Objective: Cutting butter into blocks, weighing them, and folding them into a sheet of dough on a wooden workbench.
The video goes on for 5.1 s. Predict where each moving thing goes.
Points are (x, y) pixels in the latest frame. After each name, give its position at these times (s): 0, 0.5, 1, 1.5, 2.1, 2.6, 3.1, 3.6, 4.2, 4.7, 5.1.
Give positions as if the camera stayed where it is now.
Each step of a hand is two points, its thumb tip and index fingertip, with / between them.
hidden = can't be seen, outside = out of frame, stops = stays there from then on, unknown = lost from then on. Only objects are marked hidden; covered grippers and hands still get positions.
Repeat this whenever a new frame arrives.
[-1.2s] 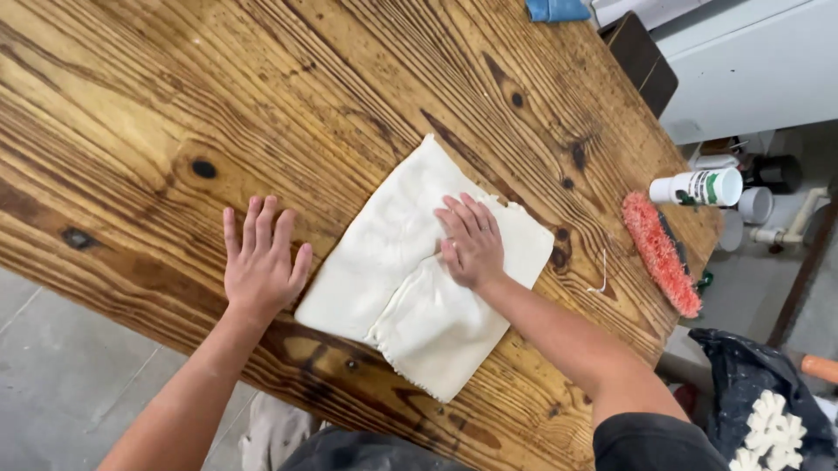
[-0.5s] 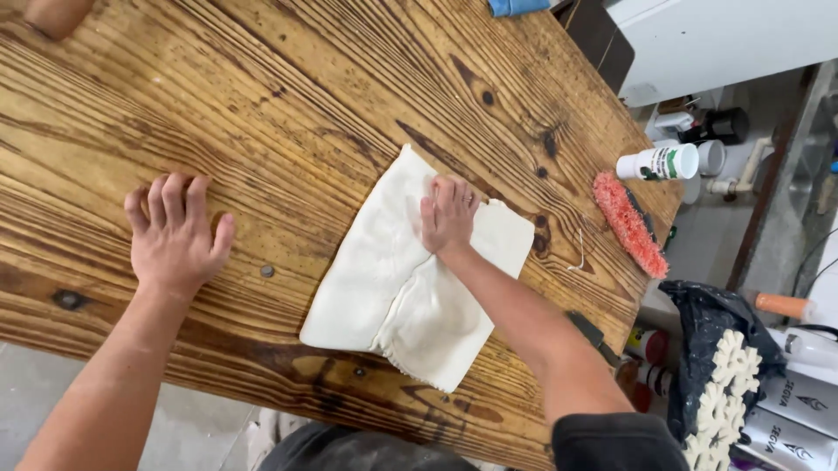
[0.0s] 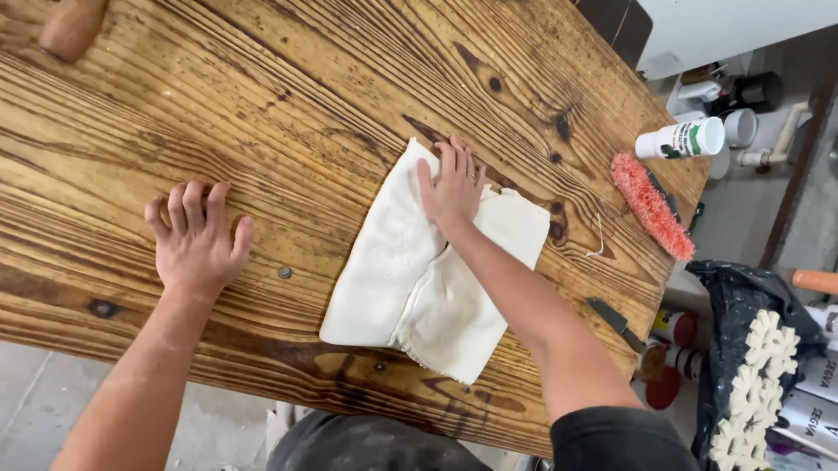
left hand: (250, 221)/(222, 189) (254, 222)/(229, 184) (259, 228)/(227, 187) (261, 227)/(230, 184) (266, 230)/(240, 182) (260, 228)/(232, 179) (217, 469)/(183, 459) outside outside outside outside
right hand: (427, 164)/(436, 151) (411, 164)/(428, 130) (408, 160)/(424, 119) (407, 163)/(419, 129) (361, 207)/(366, 168) (331, 269)/(317, 234) unknown

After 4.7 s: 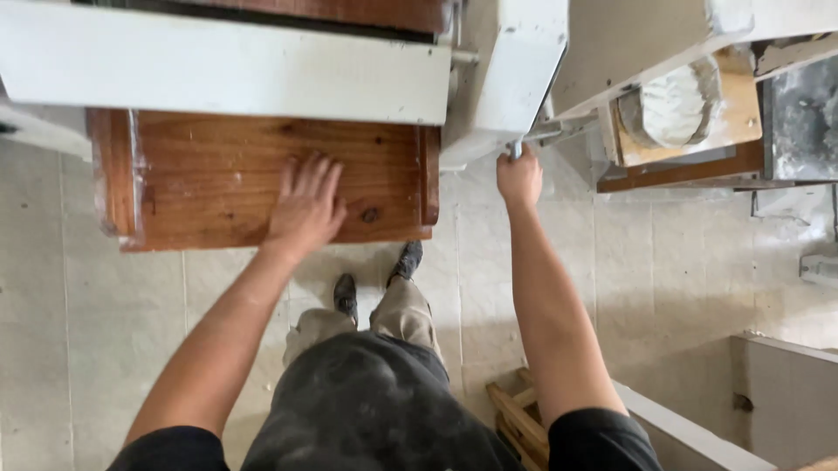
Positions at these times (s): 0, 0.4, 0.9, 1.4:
left hand: (345, 204)/(339, 168) (404, 140)/(397, 122) (335, 166)/(326, 153) (96, 145)/(99, 134)
right hand: (506, 157)/(513, 152) (500, 209)/(506, 191) (667, 80)/(687, 71) (667, 51)/(662, 50)

